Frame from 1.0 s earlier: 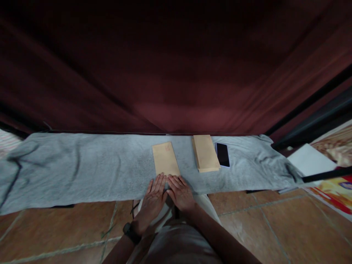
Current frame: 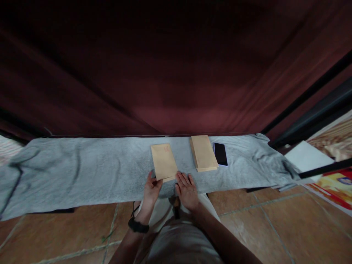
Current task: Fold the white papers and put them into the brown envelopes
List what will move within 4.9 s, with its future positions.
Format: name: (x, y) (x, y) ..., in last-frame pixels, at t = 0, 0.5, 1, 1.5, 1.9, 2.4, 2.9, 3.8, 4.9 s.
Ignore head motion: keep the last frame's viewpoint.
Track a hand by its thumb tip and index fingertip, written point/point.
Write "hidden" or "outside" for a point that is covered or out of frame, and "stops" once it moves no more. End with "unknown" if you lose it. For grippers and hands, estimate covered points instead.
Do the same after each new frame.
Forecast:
single brown envelope: (164, 162) (167, 155) (171, 161) (167, 162) stops
left hand: (164, 178)/(158, 171) (174, 175)/(169, 167) (173, 179)/(170, 175) (165, 178)/(162, 174) (164, 176)/(165, 168) (175, 170)/(177, 161) (171, 153)/(171, 146) (174, 184)/(178, 173) (166, 197)/(166, 182)
right hand: (177, 185)/(175, 175) (175, 174)/(171, 169) (176, 174)/(172, 177) (177, 182)/(172, 180) (172, 188)/(169, 179) (176, 188)/(171, 180) (176, 189)/(171, 180) (179, 187)/(173, 181) (181, 184)/(179, 175)

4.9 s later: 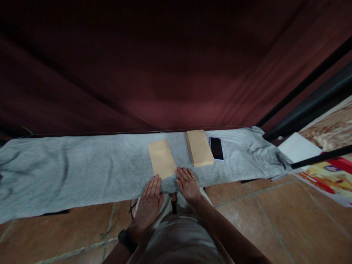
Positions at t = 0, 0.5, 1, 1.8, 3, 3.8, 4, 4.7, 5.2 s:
single brown envelope: (162, 159) (162, 159) (162, 159) (152, 153) (159, 159) stops
left hand: (162, 194)/(161, 179) (162, 194)/(161, 179) (163, 192)/(161, 179) (160, 168)/(160, 168) (169, 190)/(163, 176) (164, 193)/(155, 178) (164, 192)/(154, 178) (167, 193)/(166, 177) (165, 192)/(165, 176)
right hand: (177, 180)/(175, 171) (166, 187)/(163, 177) (178, 178)/(176, 170) (172, 172)/(168, 164) (165, 188)/(160, 179) (176, 182)/(172, 173) (172, 185)/(168, 175) (174, 183)/(171, 175) (170, 186)/(166, 177)

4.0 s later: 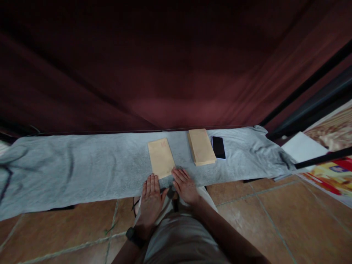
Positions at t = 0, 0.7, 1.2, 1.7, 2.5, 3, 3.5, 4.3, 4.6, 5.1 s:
left hand: (166, 189)/(157, 176) (169, 191)/(168, 175) (167, 190)/(168, 175) (167, 189)/(160, 175) (171, 170)/(169, 160) (170, 174)/(169, 162) (172, 183)/(170, 170) stops
right hand: (174, 183)/(170, 173) (176, 182)/(173, 173) (172, 184)/(168, 176) (177, 181)/(174, 173) (176, 181)/(173, 173) (173, 175)/(168, 166) (165, 163)/(162, 156) (163, 152)/(162, 144) (163, 157)/(161, 148) (167, 172)/(165, 163)

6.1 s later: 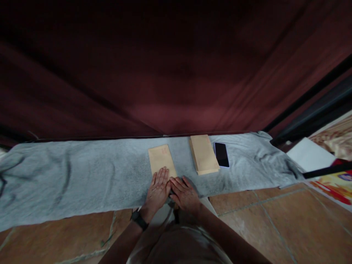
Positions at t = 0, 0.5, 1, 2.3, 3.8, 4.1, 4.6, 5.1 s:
left hand: (168, 184)/(168, 171) (167, 168)/(161, 157) (163, 168)/(157, 158) (169, 200)/(169, 183) (163, 203)/(158, 187) (160, 196)/(159, 186) (160, 186)/(155, 177) (171, 186)/(168, 179)
right hand: (170, 197)/(168, 184) (170, 196)/(168, 184) (171, 195)/(168, 184) (176, 193)/(172, 182) (176, 193)/(173, 183) (177, 193)/(174, 183) (177, 193)/(174, 182) (175, 184)/(171, 176)

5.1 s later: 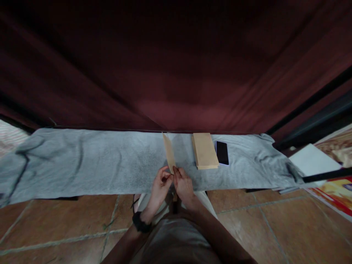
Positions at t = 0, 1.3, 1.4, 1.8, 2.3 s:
left hand: (172, 176)/(169, 169) (162, 177)/(161, 167) (161, 177)/(160, 168) (175, 186)/(174, 173) (177, 194)/(174, 176)
right hand: (175, 175)/(172, 168) (173, 185)/(170, 175) (173, 185)/(170, 175) (175, 188)/(172, 176) (178, 186)/(176, 176)

